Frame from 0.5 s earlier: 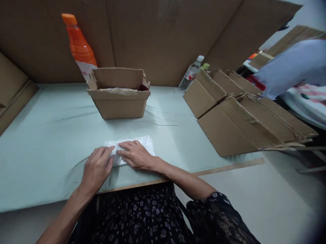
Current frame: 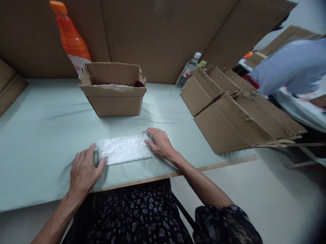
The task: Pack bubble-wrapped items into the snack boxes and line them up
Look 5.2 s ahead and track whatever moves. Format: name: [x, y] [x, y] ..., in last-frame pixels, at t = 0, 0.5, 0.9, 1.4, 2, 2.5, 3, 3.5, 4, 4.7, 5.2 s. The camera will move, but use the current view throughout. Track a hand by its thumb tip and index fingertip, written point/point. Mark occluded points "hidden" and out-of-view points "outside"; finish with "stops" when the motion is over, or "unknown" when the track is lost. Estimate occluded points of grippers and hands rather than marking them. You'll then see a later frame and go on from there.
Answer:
cardboard box with blue snack packet: [115, 91] [115, 91] [115, 91] [115, 91] [115, 91] [115, 91] [115, 91] [115, 91] [115, 91] [115, 91] [133, 96]
bubble wrap sheet: [124, 149] [128, 149] [126, 151] [123, 145] [122, 151] [125, 149] [131, 138] [125, 100] [122, 102] [130, 100] [130, 100]
left hand: [105, 156]/[97, 145] [112, 134]/[114, 123] [122, 173]/[125, 157] [119, 158]/[115, 145] [115, 150]/[114, 141] [119, 151]/[120, 138] [108, 136]/[111, 124] [103, 115]/[105, 116] [108, 123]/[112, 122] [97, 114]/[93, 108] [122, 109]/[115, 101]
right hand: [147, 141]/[145, 134] [140, 163]/[135, 147] [139, 160]/[133, 156] [130, 160]/[124, 157] [130, 159]/[126, 149] [132, 148]/[127, 141] [140, 124]/[131, 118] [128, 89]/[129, 92] [124, 95]/[122, 95] [155, 73]/[151, 74] [155, 110]/[155, 97]

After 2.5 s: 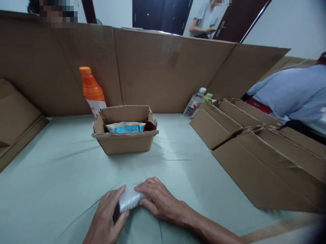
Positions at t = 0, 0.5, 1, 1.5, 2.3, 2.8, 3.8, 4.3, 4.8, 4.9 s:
cardboard box with blue snack packet: [126, 132] [126, 132] [126, 132] [126, 132] [126, 132] [141, 135] [188, 134] [193, 128] [202, 126] [202, 126]
bubble wrap sheet: [130, 199] [139, 191] [132, 134] [129, 136] [137, 132] [137, 132] [193, 131] [202, 123] [204, 119] [204, 119]
left hand: [124, 207]/[125, 187] [112, 187]/[116, 168] [109, 159]/[111, 159] [113, 164]/[117, 163] [102, 157]/[98, 148] [129, 152]/[122, 140] [186, 145]/[173, 127] [195, 143]/[185, 128] [170, 197]/[178, 184] [159, 219]/[168, 200]
right hand: [140, 202]/[133, 190] [150, 175]/[140, 169] [135, 128]/[136, 130] [131, 133]/[129, 133] [163, 116]/[159, 116] [165, 151]/[164, 136] [207, 170]/[215, 153] [203, 161]/[207, 148] [196, 164]/[190, 161] [190, 164]/[185, 160]

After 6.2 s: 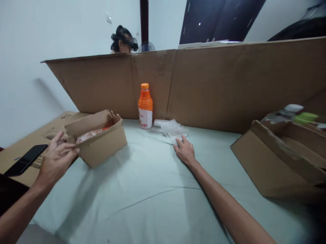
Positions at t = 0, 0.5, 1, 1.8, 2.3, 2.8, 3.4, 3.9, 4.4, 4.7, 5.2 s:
cardboard box with red snack packets: [98, 138] [158, 195] [145, 185] [132, 174] [138, 174] [151, 137] [147, 134] stops
bubble wrap sheet: [176, 131] [172, 135] [173, 137] [196, 155] [204, 166] [204, 166] [204, 166] [201, 168] [198, 239] [185, 223] [180, 227]
left hand: [78, 146]/[75, 148] [104, 193]/[104, 191] [112, 201]/[98, 175] [117, 199]/[109, 186] [118, 199]/[111, 186] [136, 151]/[131, 146] [134, 150]/[129, 142] [154, 210]/[155, 194] outside/[174, 220] [175, 236]/[170, 209] outside/[167, 224]
right hand: [175, 145]/[175, 140] [176, 146]/[175, 142] [195, 151]/[189, 148] [225, 170]/[216, 167] [172, 195]/[169, 171] [167, 155]/[166, 146] [170, 155]/[168, 144] [217, 198]/[205, 192] outside outside outside

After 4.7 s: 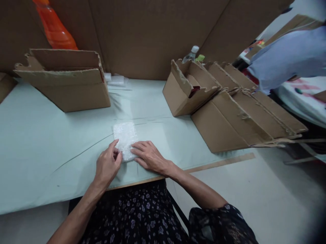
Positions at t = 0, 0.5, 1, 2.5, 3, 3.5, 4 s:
cardboard box with red snack packets: [70, 81] [70, 81] [70, 81] [70, 81] [74, 88] [73, 112] [72, 113]
bubble wrap sheet: [126, 141] [120, 143] [120, 146] [122, 149] [128, 141] [67, 86] [85, 95]
left hand: [120, 152]/[118, 141] [117, 160]/[112, 147] [115, 154]/[113, 144] [84, 115]/[80, 101] [60, 106]/[67, 103] [59, 135]/[66, 129] [58, 135]/[67, 130]
right hand: [135, 160]/[130, 153] [132, 157]/[125, 156] [128, 160]/[124, 155] [127, 148]/[125, 144] [133, 140]/[134, 140] [83, 83]/[81, 84] [91, 93]/[92, 95]

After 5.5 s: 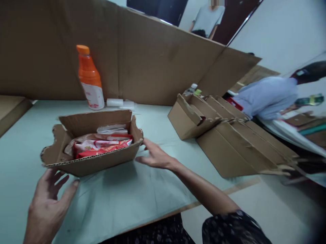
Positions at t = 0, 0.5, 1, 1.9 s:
cardboard box with red snack packets: [96, 144] [123, 151] [136, 159] [231, 162]
bubble wrap sheet: [112, 129] [135, 136] [155, 146] [241, 165]
left hand: [72, 177]/[58, 164] [101, 175]/[95, 164] [115, 189]/[114, 168] [206, 173]/[195, 150]
right hand: [137, 157]/[133, 139] [155, 165]/[154, 157] [171, 182]/[172, 165] [223, 205]/[234, 192]

